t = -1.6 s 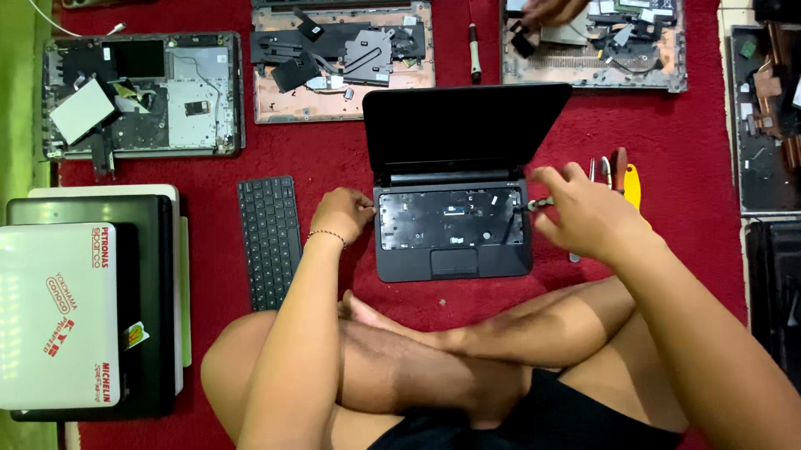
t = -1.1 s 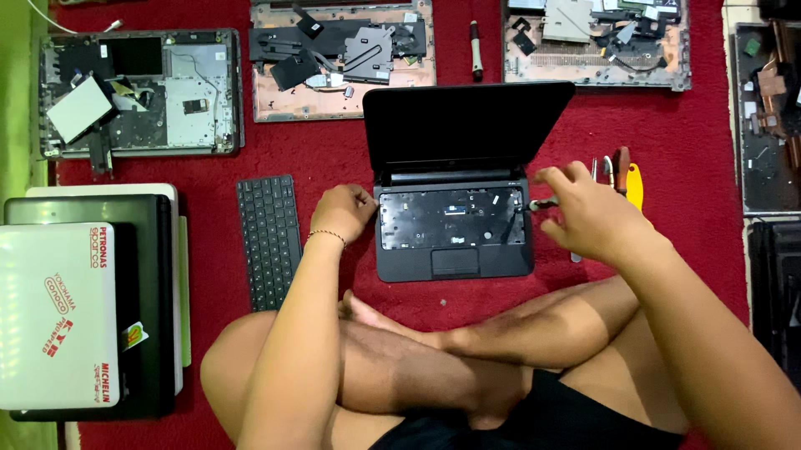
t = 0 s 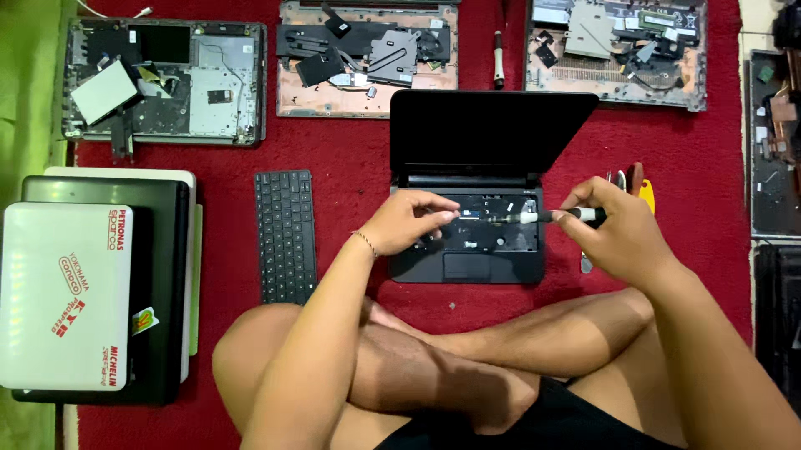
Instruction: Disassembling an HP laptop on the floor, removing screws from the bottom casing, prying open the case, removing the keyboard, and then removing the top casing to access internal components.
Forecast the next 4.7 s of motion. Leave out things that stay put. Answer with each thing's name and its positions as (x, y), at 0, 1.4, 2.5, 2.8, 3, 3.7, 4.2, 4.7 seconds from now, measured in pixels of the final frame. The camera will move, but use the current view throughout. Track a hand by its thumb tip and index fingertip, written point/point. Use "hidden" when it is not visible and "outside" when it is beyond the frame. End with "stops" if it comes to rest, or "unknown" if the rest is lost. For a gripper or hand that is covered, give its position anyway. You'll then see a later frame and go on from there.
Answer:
black and white screwdriver: (557, 216) (526, 217) (507, 216) (509, 214) (508, 214) (513, 215) (530, 215) (522, 215)
left hand: (451, 218)/(458, 211) (362, 206)/(364, 205) (365, 193)/(367, 182) (381, 199)/(383, 186) (389, 211)/(386, 192) (392, 211)/(387, 189) (412, 212)/(419, 202) (449, 222)/(455, 220)
right hand: (558, 215)/(565, 212) (529, 224)/(539, 214) (510, 223)/(514, 204) (515, 213)/(517, 196) (513, 223)/(510, 194) (525, 223)/(510, 193) (531, 225)/(539, 208) (536, 221)/(542, 213)

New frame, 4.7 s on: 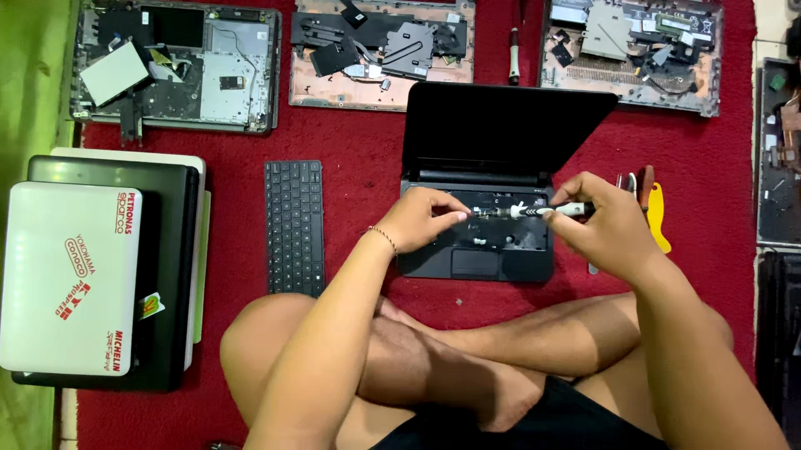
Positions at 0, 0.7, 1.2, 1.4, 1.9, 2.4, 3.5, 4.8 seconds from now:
black and white screwdriver: (538, 211) (516, 224) (493, 222) (485, 224) (493, 224) (491, 221) (490, 220) (510, 214)
left hand: (463, 216)/(468, 215) (371, 181)/(372, 181) (354, 185)/(357, 187) (357, 187)/(359, 189) (358, 188)/(361, 183) (376, 191)/(384, 190) (401, 209)/(403, 206) (440, 221)/(447, 214)
right hand: (553, 218)/(559, 209) (517, 233)/(526, 221) (489, 232)/(497, 219) (492, 226)/(507, 225) (497, 239)/(489, 206) (499, 236)/(484, 201) (502, 222)/(499, 207) (517, 223)/(527, 210)

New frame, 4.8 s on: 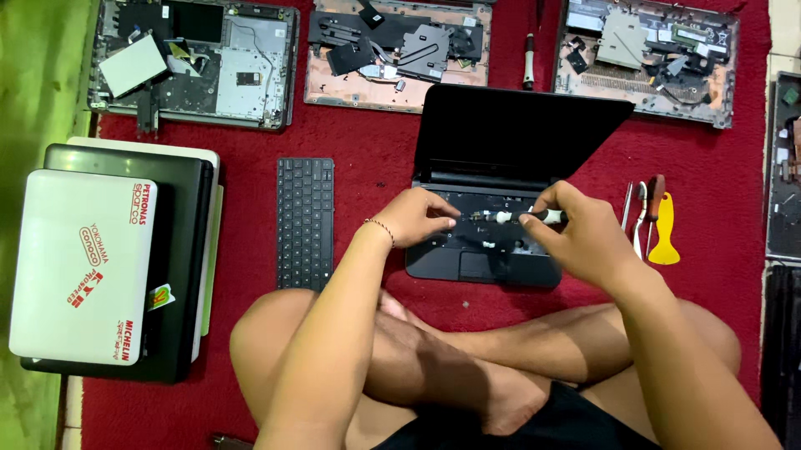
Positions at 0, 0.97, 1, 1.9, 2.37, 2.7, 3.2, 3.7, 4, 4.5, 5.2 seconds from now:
black and white screwdriver: (523, 217) (453, 227) (454, 227) hidden hidden (416, 228) (416, 229) (417, 229) (419, 226) (425, 233) (487, 214)
left hand: (451, 222)/(458, 215) (380, 178)/(383, 179) (380, 179)/(383, 180) (376, 188)/(378, 187) (372, 189)/(374, 187) (403, 207)/(407, 210) (403, 220)/(412, 222) (395, 222)/(407, 221) (404, 228)/(415, 224) (412, 231)/(419, 223) (437, 229)/(440, 221)
right hand: (530, 226)/(540, 214) (453, 233)/(461, 223) (452, 233)/(460, 223) (434, 237)/(437, 231) (430, 234)/(417, 216) (426, 233)/(422, 212) (424, 232)/(417, 206) (428, 235)/(412, 204) (427, 232)/(429, 212) (439, 237)/(439, 219) (496, 222)/(500, 211)

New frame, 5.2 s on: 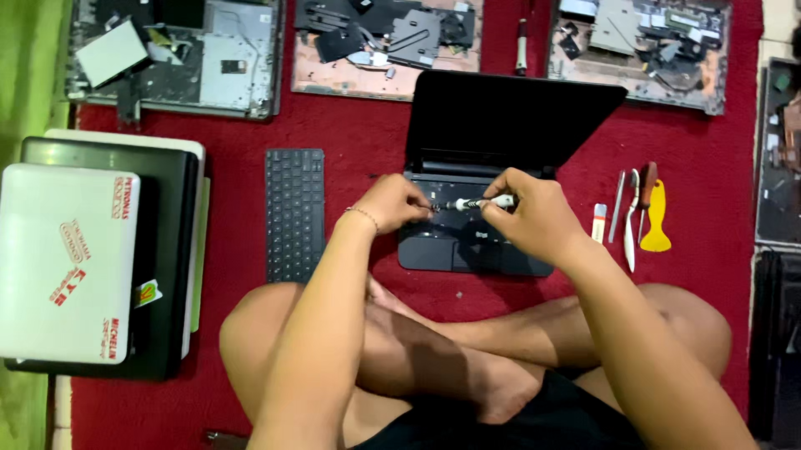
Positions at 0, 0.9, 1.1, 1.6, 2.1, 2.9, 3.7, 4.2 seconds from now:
small black HP laptop: (484, 175) (484, 175) (484, 175) (484, 175) (484, 212) (494, 204) (491, 184) (491, 184)
black and white screwdriver: (479, 202) (581, 205) stops
left hand: (430, 218)/(432, 210) (381, 176)/(378, 175) (379, 177)/(376, 172) (380, 189)/(377, 195) (419, 266)/(397, 249) (421, 257)/(424, 223) (398, 205)/(411, 255) (694, 274)/(678, 279)
right hand: (488, 210)/(493, 199) (580, 230)/(594, 222) (576, 237)/(589, 231) (554, 233)/(561, 215) (551, 259)/(559, 232) (595, 249)/(575, 236) (752, 191)/(720, 225) (665, 235)/(672, 220)

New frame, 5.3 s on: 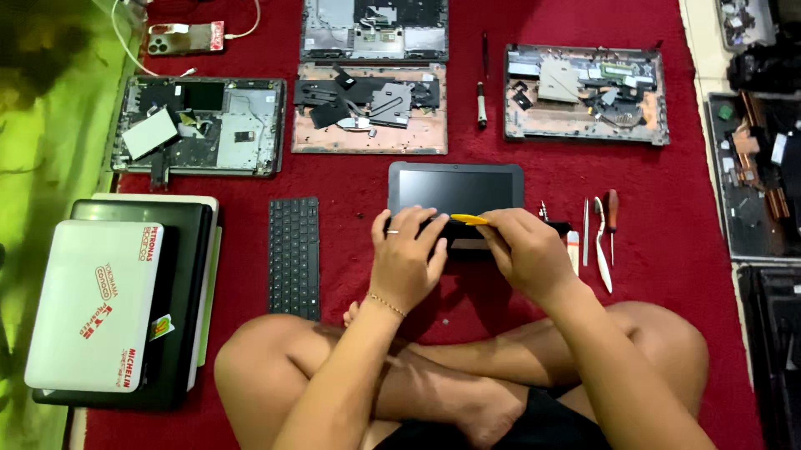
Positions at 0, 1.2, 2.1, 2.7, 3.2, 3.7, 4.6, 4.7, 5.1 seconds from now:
small black HP laptop: (456, 206) (464, 207) (469, 201) (447, 210) (455, 204) (447, 187) (508, 168) stops
yellow plastic scraper: (469, 220) (577, 217) (547, 223) (534, 190) (529, 137) (509, 142) hidden hidden hidden
laptop bottom cover: (461, 244) (475, 241) (471, 241) (466, 248) (474, 273) (472, 280) (484, 240) (490, 239) (502, 214)
left hand: (442, 240)/(446, 217) (448, 240)/(463, 220) (455, 251)/(462, 222) (459, 265)/(456, 249) (464, 294)/(457, 278) (453, 286)/(452, 291) (471, 279)/(474, 280) (476, 276)/(479, 281) (459, 259)/(472, 247)
right hand: (482, 227)/(484, 220) (565, 230)/(570, 226) (536, 227)/(533, 222) (523, 222)/(516, 220) (509, 165)/(518, 170) (499, 164)/(500, 168) (595, 248)/(584, 228) (607, 244)/(564, 228) (562, 252)/(549, 254)

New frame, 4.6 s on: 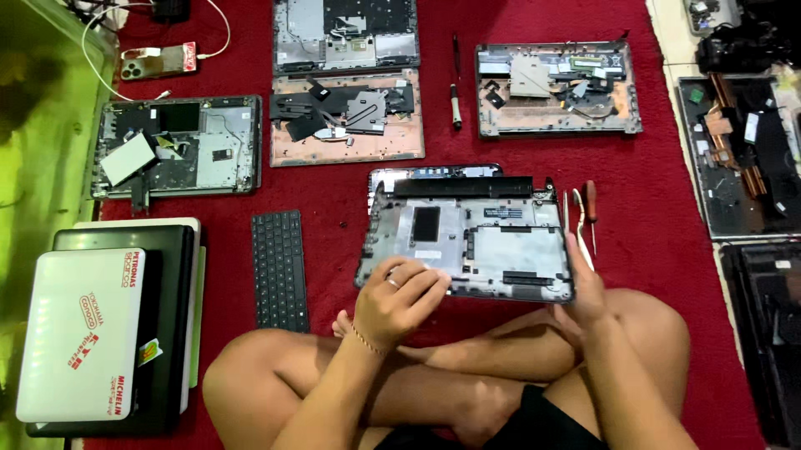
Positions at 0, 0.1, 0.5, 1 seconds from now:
laptop bottom cover: (463, 240) (470, 239) (485, 212) (468, 236)
left hand: (444, 281)/(448, 282) (451, 278)/(455, 282) (437, 261)/(448, 248) (385, 240)/(374, 218)
right hand: (570, 239)/(560, 220) (579, 235)/(538, 222) (538, 246)/(526, 249) (530, 252)/(526, 250)

